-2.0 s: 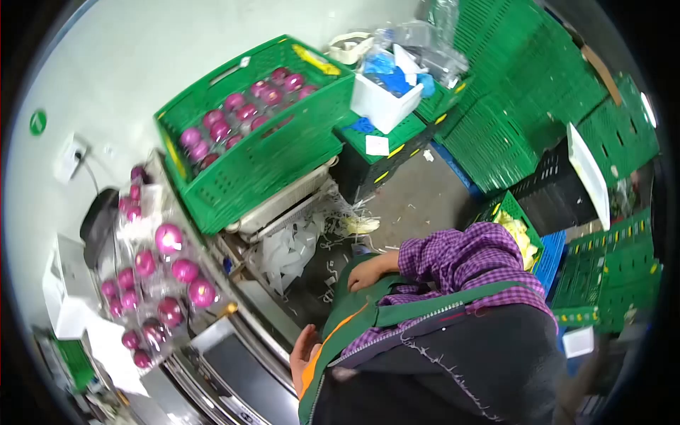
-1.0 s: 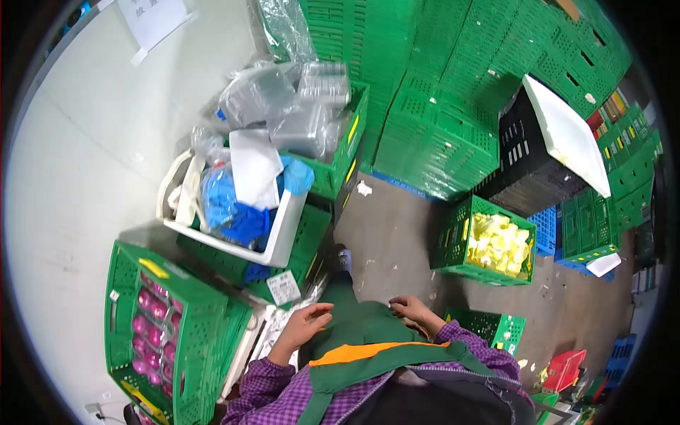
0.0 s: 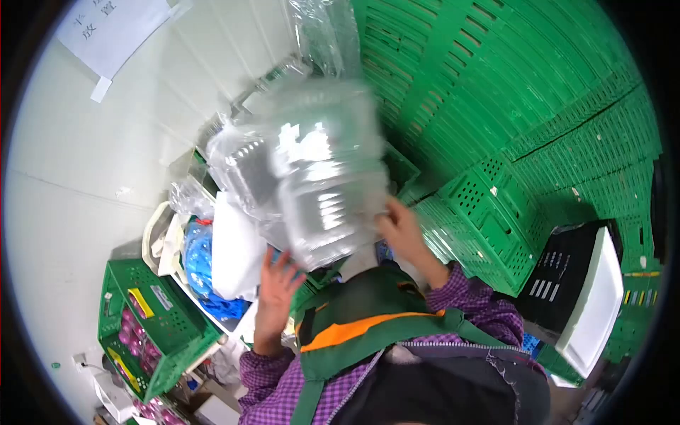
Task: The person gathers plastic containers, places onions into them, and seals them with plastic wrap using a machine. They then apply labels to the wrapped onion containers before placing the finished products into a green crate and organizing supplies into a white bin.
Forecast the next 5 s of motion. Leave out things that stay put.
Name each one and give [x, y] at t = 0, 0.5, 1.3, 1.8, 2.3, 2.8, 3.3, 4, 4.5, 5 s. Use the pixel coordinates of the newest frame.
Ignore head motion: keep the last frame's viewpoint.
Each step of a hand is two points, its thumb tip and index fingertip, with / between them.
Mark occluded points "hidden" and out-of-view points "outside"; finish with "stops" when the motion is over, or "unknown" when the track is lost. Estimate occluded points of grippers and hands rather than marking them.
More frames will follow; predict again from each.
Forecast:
stack of clear hinged clamshell containers: [325, 175] [248, 302] [270, 302] [255, 311] [316, 195] [372, 182] [353, 166] [348, 214] hidden hidden
stack of clear plastic trays: hidden [355, 163] [353, 182] [344, 167] [459, 125] [467, 188] [442, 212] [385, 276] [325, 416] outside
left hand: [276, 290]/[273, 249] [266, 337]/[258, 319] [284, 339]/[277, 327] [271, 347]/[261, 331] [315, 236]/[292, 224] [360, 187]/[339, 189] [346, 185]/[322, 190] [376, 341]/[339, 294] outside outside
right hand: [380, 219]/[374, 198] [380, 214]/[373, 194] [380, 195]/[344, 171] [364, 177]/[350, 143] [492, 147]/[484, 105] [500, 210]/[489, 160] [480, 231]/[467, 186] [403, 273]/[376, 253] outside/[325, 422] outside

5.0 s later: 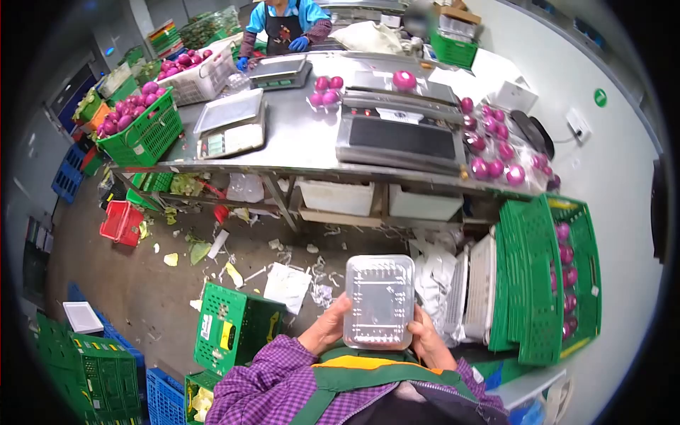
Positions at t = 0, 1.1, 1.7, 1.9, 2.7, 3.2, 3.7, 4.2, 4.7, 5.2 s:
stack of clear plastic trays: [379, 302] [349, 58] [349, 69] stops
left hand: [348, 300]/[367, 293] [323, 128]/[333, 135] [331, 125]/[335, 128] [330, 107]/[332, 103] [394, 84]/[390, 81] [381, 82]/[379, 84] [398, 86]/[393, 82] [401, 87]/[397, 86] [381, 90]/[377, 89] [384, 95]/[377, 92]
right hand: [410, 328]/[399, 301] [339, 53]/[342, 41] [348, 49]/[345, 44] [390, 47]/[390, 43] [430, 91]/[430, 92] [445, 96]/[445, 97] [420, 84]/[418, 65] [414, 86]/[424, 71] [445, 93]/[449, 93] [442, 102]/[445, 104]

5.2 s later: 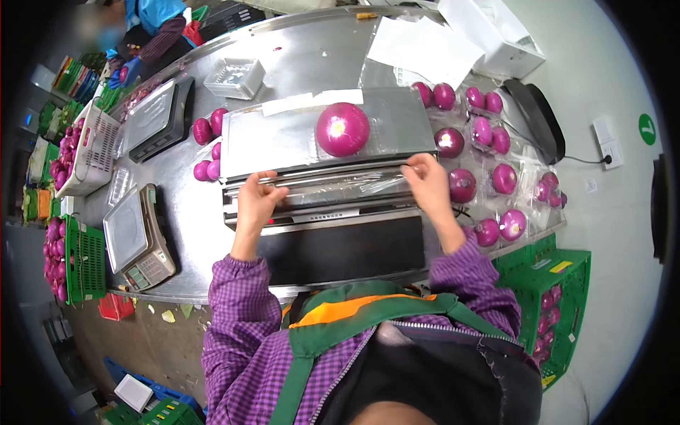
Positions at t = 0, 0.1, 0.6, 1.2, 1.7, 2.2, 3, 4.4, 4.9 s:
clear tray with one large red onion: [342, 130] [342, 130] [342, 130] [348, 170] [351, 260] [349, 273] [350, 295] [218, 291] [208, 268]
piece of clear plastic wrap: [342, 186] [343, 191] [340, 92] [364, 169] [361, 258] [364, 272] [355, 294] [226, 286] [207, 262]
left hand: [285, 190]/[273, 175] [280, 210]/[268, 186] [240, 50]/[251, 53] [300, 145]/[324, 155] [318, 242]/[331, 261] [287, 269]/[298, 273] [340, 302]/[340, 290] [184, 294]/[204, 280] [173, 241]/[172, 238]
right hand: [404, 170]/[409, 167] [425, 171]/[423, 169] [412, 35]/[396, 25] [404, 147]/[395, 162] [396, 250]/[390, 264] [435, 253]/[428, 259] [370, 297]/[367, 294] [269, 269]/[255, 246] [217, 98]/[217, 98]

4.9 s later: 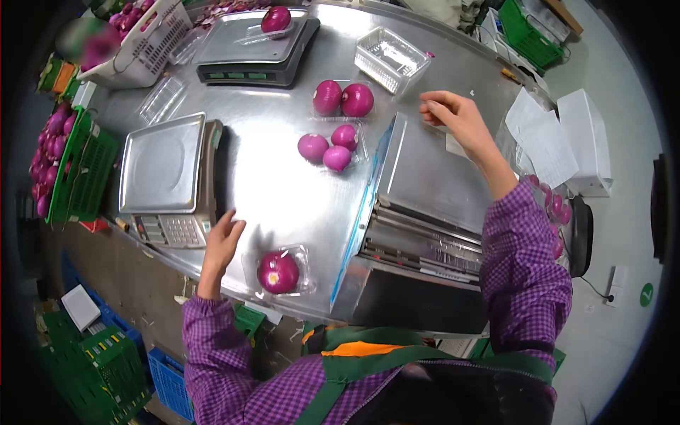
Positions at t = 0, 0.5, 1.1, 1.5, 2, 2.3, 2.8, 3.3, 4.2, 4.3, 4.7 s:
clear tray with two red onions: [342, 99] [342, 96] [498, 189] [515, 223] [518, 225] [518, 225] [519, 220] [485, 316] [450, 333] stops
piece of clear plastic wrap: hidden hidden [453, 252] [453, 252] [463, 249] [485, 284] [479, 201] [452, 302] [430, 317] stops
left hand: [242, 222]/[234, 211] [319, 87]/[314, 92] [484, 187]/[471, 155] [497, 224]/[485, 193] [450, 254]/[438, 226] [456, 318]/[456, 315] [492, 166]/[476, 169] [454, 281]/[447, 298] [402, 331]/[400, 337] [395, 334]/[392, 344] [394, 318]/[398, 314]
right hand: [432, 103]/[422, 97] [358, 98]/[370, 92] [521, 208]/[523, 184] [535, 241]/[531, 225] [523, 270]/[524, 265] [556, 299]/[556, 299] [534, 200]/[527, 199] [518, 300]/[495, 301] [492, 334]/[483, 338] [494, 332]/[486, 336] [496, 330]/[487, 331]

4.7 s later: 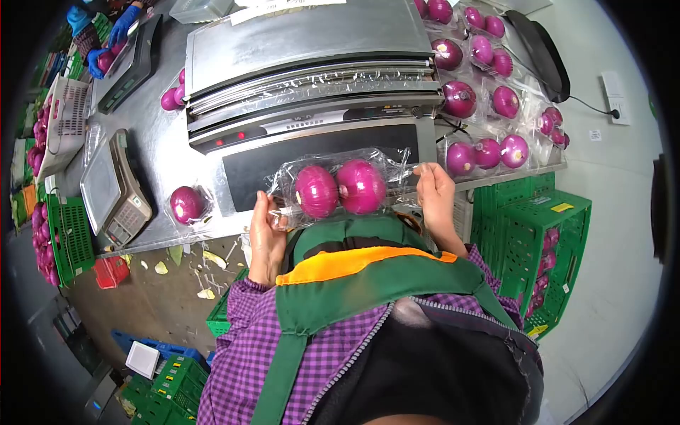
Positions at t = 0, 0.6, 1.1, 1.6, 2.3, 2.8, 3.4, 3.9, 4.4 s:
clear tray with one large red onion: [187, 204] [187, 204] [187, 204] [187, 204] [187, 204] [192, 201] [165, 221] [264, 179] [509, 153]
clear tray with two red onions: [339, 189] [345, 210] [363, 253] [371, 206] [363, 173] [357, 171] [541, 116] [535, 70] [534, 72]
piece of clear plastic wrap: [190, 204] [190, 204] [190, 204] [190, 204] [191, 206] [193, 204] [170, 219] [278, 172] [513, 155]
piece of clear plastic wrap: [341, 187] [344, 209] [365, 241] [367, 201] [357, 171] [352, 169] [539, 116] [534, 70] [534, 72]
left hand: [252, 192]/[268, 189] [331, 216]/[335, 211] [351, 219]/[396, 210] [312, 178]/[328, 166] [169, 202]/[158, 201] [165, 212]/[180, 206] [177, 194]/[182, 190] [254, 164]/[235, 163] [532, 129]/[521, 135]
right hand: [424, 167]/[414, 173] [352, 215]/[350, 214] [395, 221]/[385, 212] [420, 181]/[394, 172] [372, 195]/[401, 156] [366, 185]/[395, 147] [561, 123]/[555, 114] [541, 72]/[543, 77] [578, 159]/[563, 155]

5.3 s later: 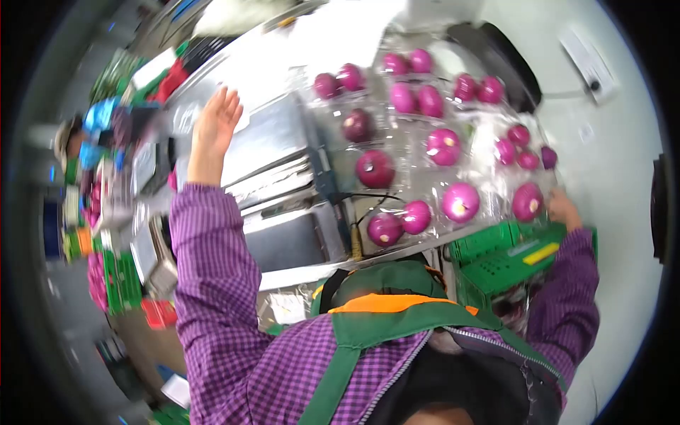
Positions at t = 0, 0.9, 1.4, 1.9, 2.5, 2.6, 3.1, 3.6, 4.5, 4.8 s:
white printed paper sheet: [351, 32] [351, 32] [351, 32] [351, 32] [351, 32] [351, 32] [351, 32] [351, 32] [350, 30] outside
left hand: [221, 93]/[229, 88] [165, 217]/[167, 212] [169, 184]/[170, 179] [143, 163]/[145, 158] [131, 141]/[133, 136] [134, 133]/[137, 127] [280, 277]/[288, 265] [319, 252]/[324, 243] [311, 238]/[309, 233] [312, 238]/[311, 232]
right hand: [550, 211]/[550, 203] [259, 369]/[252, 369] [252, 361]/[246, 358] [251, 359]/[247, 356] [261, 374]/[260, 372] [255, 379]/[255, 375] [290, 306]/[288, 294] [336, 234]/[332, 228] [368, 36]/[377, 34] outside

